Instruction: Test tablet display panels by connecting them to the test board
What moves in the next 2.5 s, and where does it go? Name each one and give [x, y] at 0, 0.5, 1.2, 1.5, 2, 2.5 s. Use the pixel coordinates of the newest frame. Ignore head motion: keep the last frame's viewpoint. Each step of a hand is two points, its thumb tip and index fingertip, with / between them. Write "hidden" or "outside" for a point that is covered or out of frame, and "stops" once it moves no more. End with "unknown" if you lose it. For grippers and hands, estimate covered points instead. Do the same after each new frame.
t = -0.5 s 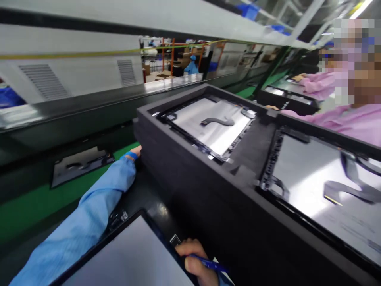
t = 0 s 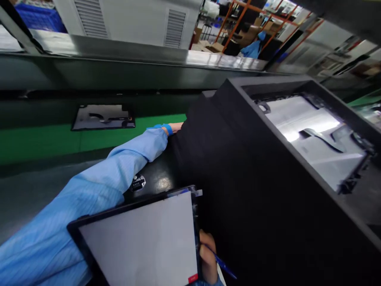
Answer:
blue marker pen: hidden hidden outside outside [144, 269] [132, 281]

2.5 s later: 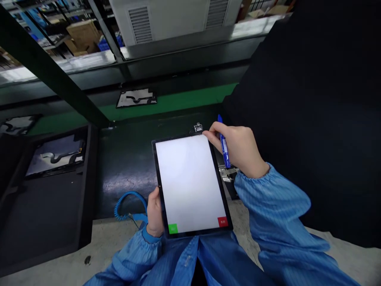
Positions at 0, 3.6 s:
tablet display panel: [191, 184] [174, 151]
blue marker pen: [223, 143] [231, 139]
left hand: [159, 185]/[167, 182] [150, 160]/[155, 156]
right hand: [204, 131]/[212, 139] [197, 125]/[197, 125]

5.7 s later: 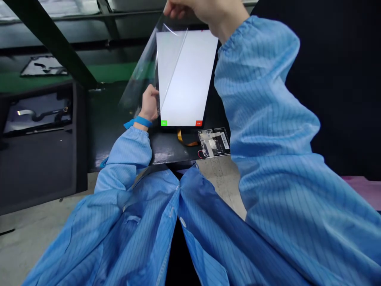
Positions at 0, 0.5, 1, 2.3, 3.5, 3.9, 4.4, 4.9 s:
tablet display panel: hidden [185, 84] [182, 91] [148, 132] [164, 164] [156, 153] [156, 147] [156, 142]
blue marker pen: hidden outside outside [233, 144] [202, 130] [205, 114] [197, 140] [194, 142]
orange flex cable: [185, 141] [185, 141] [185, 141] [185, 141] hidden [192, 132] [183, 145] [179, 144]
clear protective film: hidden [155, 75] [167, 76] hidden hidden hidden hidden hidden

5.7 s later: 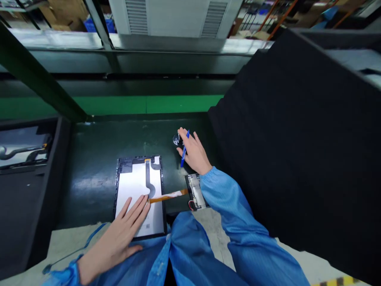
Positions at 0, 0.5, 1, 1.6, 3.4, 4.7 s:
tablet display panel: [140, 196] [102, 129] [130, 70] [121, 90] [85, 95] [85, 95]
blue marker pen: [185, 149] [189, 147] [190, 147] [191, 147] [197, 175] [192, 183]
tablet display panel: [23, 148] [23, 148] [23, 148] [23, 148] hidden [144, 174]
orange flex cable: [168, 196] [168, 196] [168, 196] [168, 196] [172, 178] [173, 175]
left hand: [135, 233]/[151, 203] [73, 117]/[76, 112] [116, 66]/[113, 60] [139, 75]/[135, 70] unknown
right hand: [182, 147]/[179, 130] [182, 141]/[181, 129] [184, 142]/[180, 132] [185, 143]/[181, 132] [184, 179]/[183, 165] [170, 173]/[174, 164]

